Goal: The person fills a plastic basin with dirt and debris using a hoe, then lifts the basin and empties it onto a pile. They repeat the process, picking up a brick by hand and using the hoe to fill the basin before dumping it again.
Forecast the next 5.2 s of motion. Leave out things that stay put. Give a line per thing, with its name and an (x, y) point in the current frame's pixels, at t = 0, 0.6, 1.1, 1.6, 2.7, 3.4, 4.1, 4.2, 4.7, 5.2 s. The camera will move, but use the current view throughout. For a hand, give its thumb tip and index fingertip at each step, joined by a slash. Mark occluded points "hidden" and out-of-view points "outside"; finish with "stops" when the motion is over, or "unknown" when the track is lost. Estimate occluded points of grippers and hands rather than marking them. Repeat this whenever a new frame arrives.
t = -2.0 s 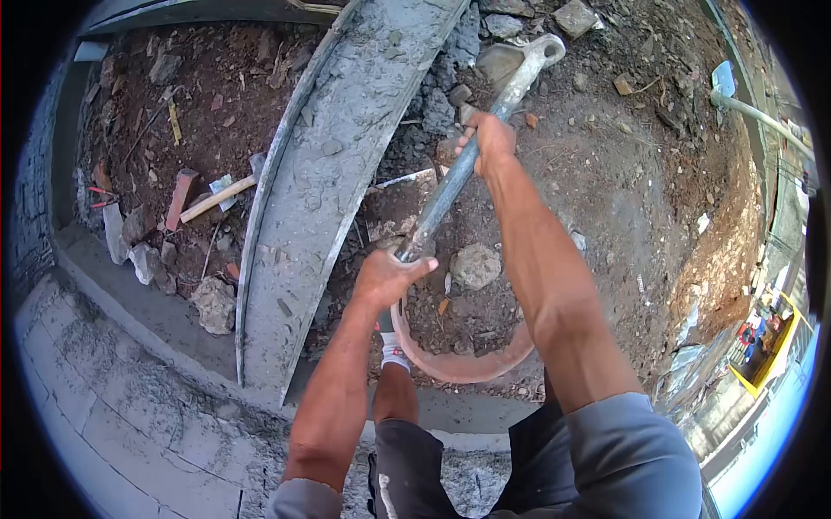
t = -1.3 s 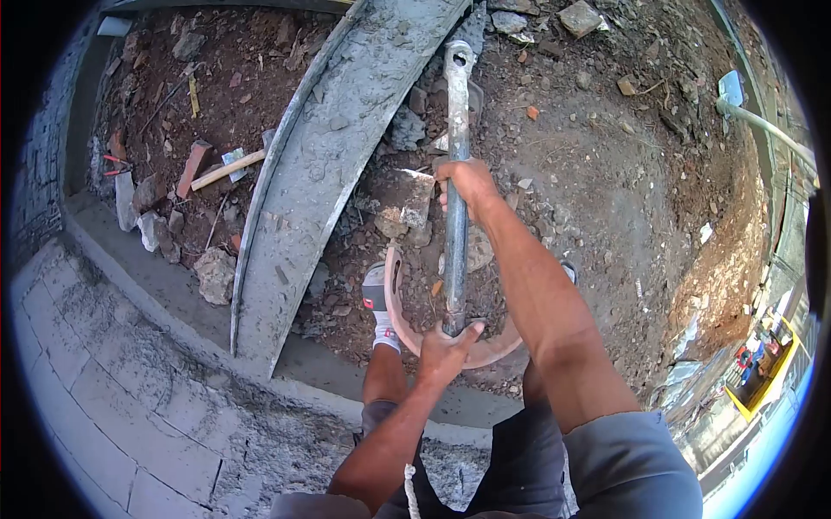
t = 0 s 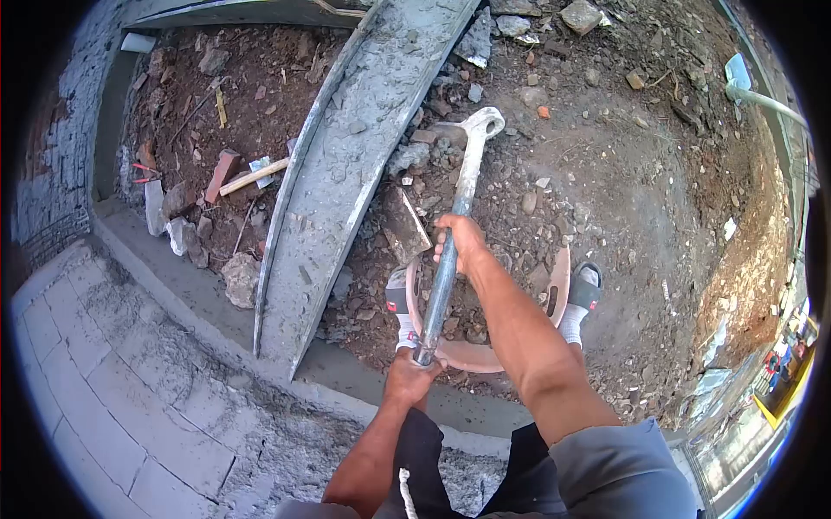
hoe with blue-grey metal handle: (462, 214) (511, 322) (572, 167) (505, 263) (599, 373) (641, 360) stops
pink cut plastic basin: (483, 311) (483, 311) (483, 311) (483, 311) (483, 311) (485, 297) (472, 306) (474, 308) (466, 301) (479, 305)
left hand: (442, 363)/(427, 362) (506, 453)/(490, 451) (514, 289)/(492, 280) (450, 396)/(430, 389) (546, 462)/(528, 449) (493, 353)/(479, 346) (410, 260)/(412, 272) (411, 260)/(413, 275) (420, 279)/(427, 294) (461, 294)/(457, 306)
right hand: (440, 218)/(441, 222) (497, 362)/(501, 365) (561, 161)/(562, 171) (490, 261)/(489, 267) (599, 387)/(596, 389) (644, 352)/(651, 346) (556, 286)/(552, 291) (555, 283)/(552, 289) (545, 301)/(543, 307) (563, 329)/(552, 333)

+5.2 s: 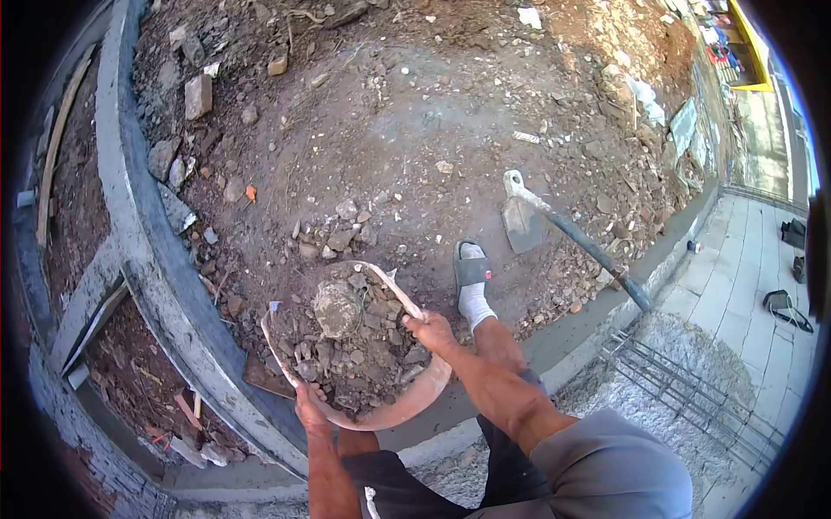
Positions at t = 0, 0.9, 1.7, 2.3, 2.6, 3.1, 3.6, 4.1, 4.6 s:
pink cut plastic basin: (356, 348) (665, 213) (607, 190) (597, 165) (565, 113) (493, 17) (479, 8) outside outside
left hand: (295, 382)/(312, 383) (739, 120)/(730, 127) (701, 176)/(669, 168) (647, 231)/(628, 223) (652, 192)/(639, 190) (618, 12)/(607, 61) outside/(580, 6) unknown
right hand: (405, 319)/(411, 322) (717, 258)/(714, 259) (706, 242)/(704, 248) (715, 251)/(703, 254) (719, 280)/(703, 288) (684, 317)/(668, 335) (651, 313)/(637, 325) (720, 173)/(715, 188) (710, 187)/(703, 194)

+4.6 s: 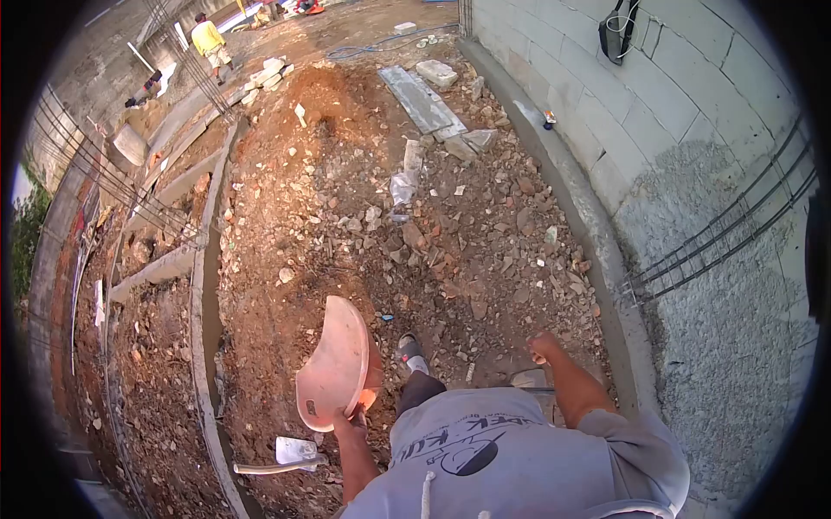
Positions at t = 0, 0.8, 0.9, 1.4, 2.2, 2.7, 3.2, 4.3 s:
pink cut plastic basin: (338, 368) (357, 202) (363, 199) (381, 127) (416, 95) (408, 114) (424, 163) (427, 135)
metal cutting pliers: hidden (469, 143) (469, 143) (469, 143) (469, 143) (469, 143) (469, 140) (493, 67)
left hand: (341, 407)/(348, 401) (333, 230)/(337, 233) (338, 224)/(343, 228) (361, 143)/(365, 146) (401, 103)/(404, 106) (404, 119)/(404, 122) (424, 155)/(420, 164) (432, 137)/(431, 144)
right hand: (526, 339)/(531, 348) (506, 300)/(508, 311) (507, 283)/(510, 293) (522, 127)/(527, 137) (525, 103)/(530, 110) (510, 111)/(515, 117) (482, 153)/(491, 155) (478, 105)/(481, 109)

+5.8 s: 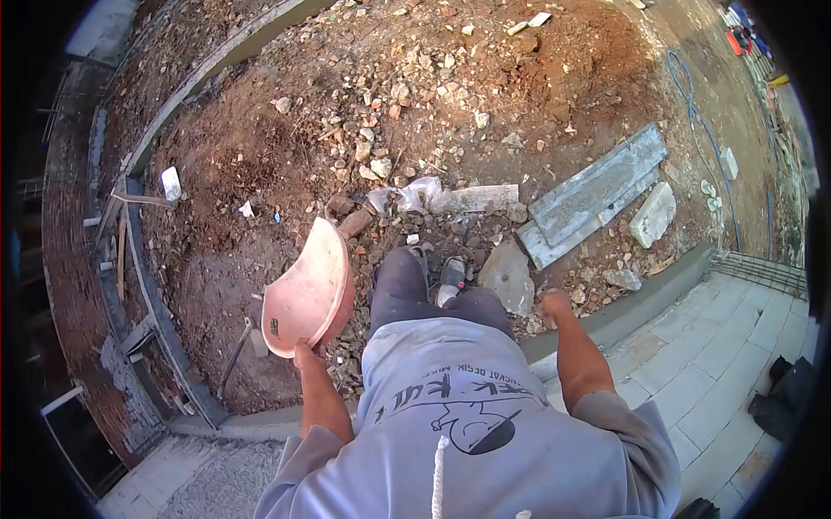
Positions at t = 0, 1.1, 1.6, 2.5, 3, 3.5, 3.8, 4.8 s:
pink cut plastic basin: (306, 293) (265, 324) (246, 338) (190, 306) (188, 336) (178, 365) (178, 347) (196, 307)
left hand: (305, 336)/(307, 335) (261, 356)/(269, 358) (241, 353)/(253, 357) (178, 326)/(186, 327) (172, 352)/(180, 353) (162, 375)/(168, 375) (164, 370)/(169, 369) (181, 334)/(184, 335)
right hand: (538, 291)/(542, 298) (358, 161)/(365, 163) (251, 137)/(260, 136) (161, 196)/(166, 194) (163, 232)/(166, 227) (129, 297)/(131, 293) (143, 292)/(145, 286) (159, 271)/(163, 266)

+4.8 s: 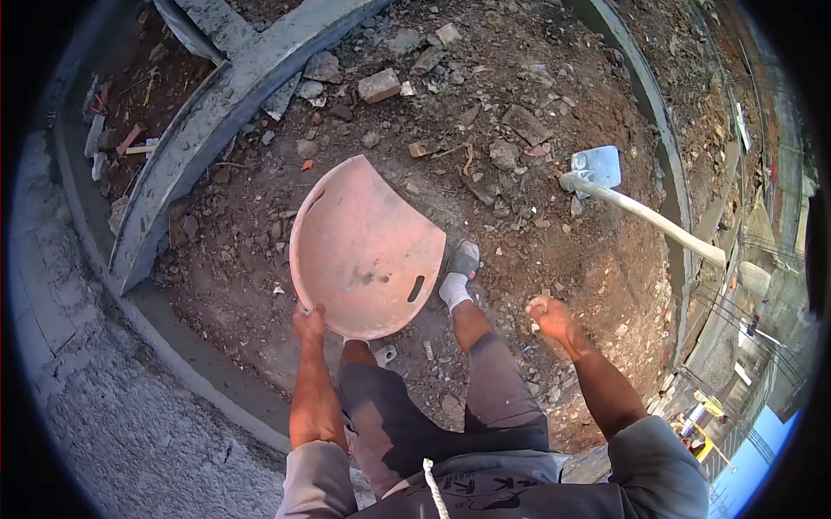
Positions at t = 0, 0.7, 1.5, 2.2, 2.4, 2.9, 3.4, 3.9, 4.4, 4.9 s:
pink cut plastic basin: (364, 252) (397, 224) stops
hoe with pale wooden handle: (634, 209) (628, 219) (625, 129) (560, 142) (513, 133) (510, 169) (540, 144) (472, 217) (532, 248) (626, 297)
left hand: (322, 304)/(312, 292) (359, 252)/(339, 250) (598, 181)/(585, 177) (533, 203)/(516, 201) (497, 226)/(483, 229) (497, 295)/(483, 293) (512, 199)/(496, 198) (431, 313)/(408, 306) (505, 355)/(499, 349) (571, 271)/(563, 267)
right hand: (527, 313)/(532, 309) (616, 213)/(619, 205) (636, 99)/(631, 103) (566, 117)/(563, 123) (525, 117)/(526, 124) (526, 154)/(531, 157) (551, 110)/(550, 115) (485, 189)/(483, 193) (574, 242)/(575, 243) (647, 299)/(649, 302)

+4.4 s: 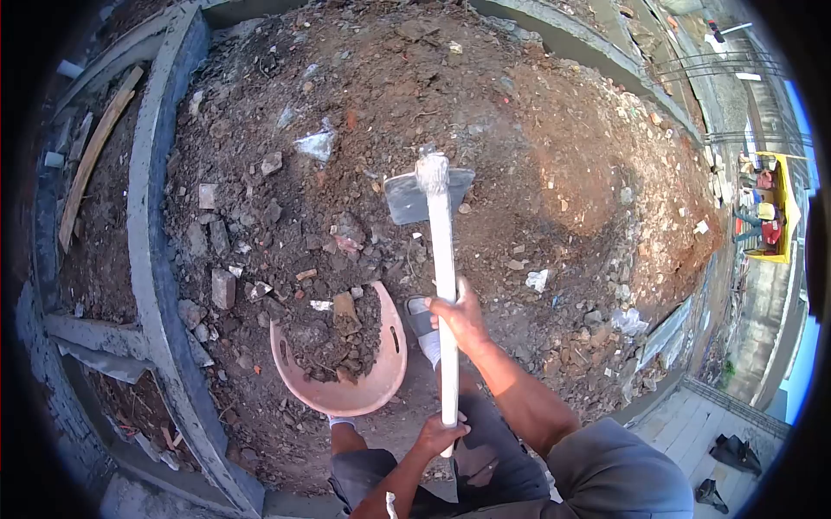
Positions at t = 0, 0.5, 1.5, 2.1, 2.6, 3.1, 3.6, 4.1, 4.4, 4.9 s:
hoe with blue-grey metal handle: (443, 475) (443, 475) (466, 476) (453, 453) (450, 441) (442, 371) (247, 134) (274, 164) (278, 203) (370, 330)
hoe with pale wooden handle: (444, 272) (592, 182) hidden hidden (579, 155) stops
left hand: (469, 429)/(464, 423) (471, 303)/(465, 300) (305, 419)/(303, 416) (390, 445)/(385, 443) (389, 459)/(384, 457) (418, 485)/(413, 461) (281, 260)/(283, 261) (316, 237)/(321, 246) (327, 301)/(335, 306) (427, 432)/(421, 440)
right hand: (428, 305)/(440, 289) (608, 196)/(614, 192) (460, 502)/(465, 502) (448, 469)/(459, 462) (451, 454)/(458, 451) (425, 396)/(433, 390) (164, 150)/(176, 146) (237, 172)/(245, 171) (255, 220)/(262, 220) (354, 367)/(360, 363)

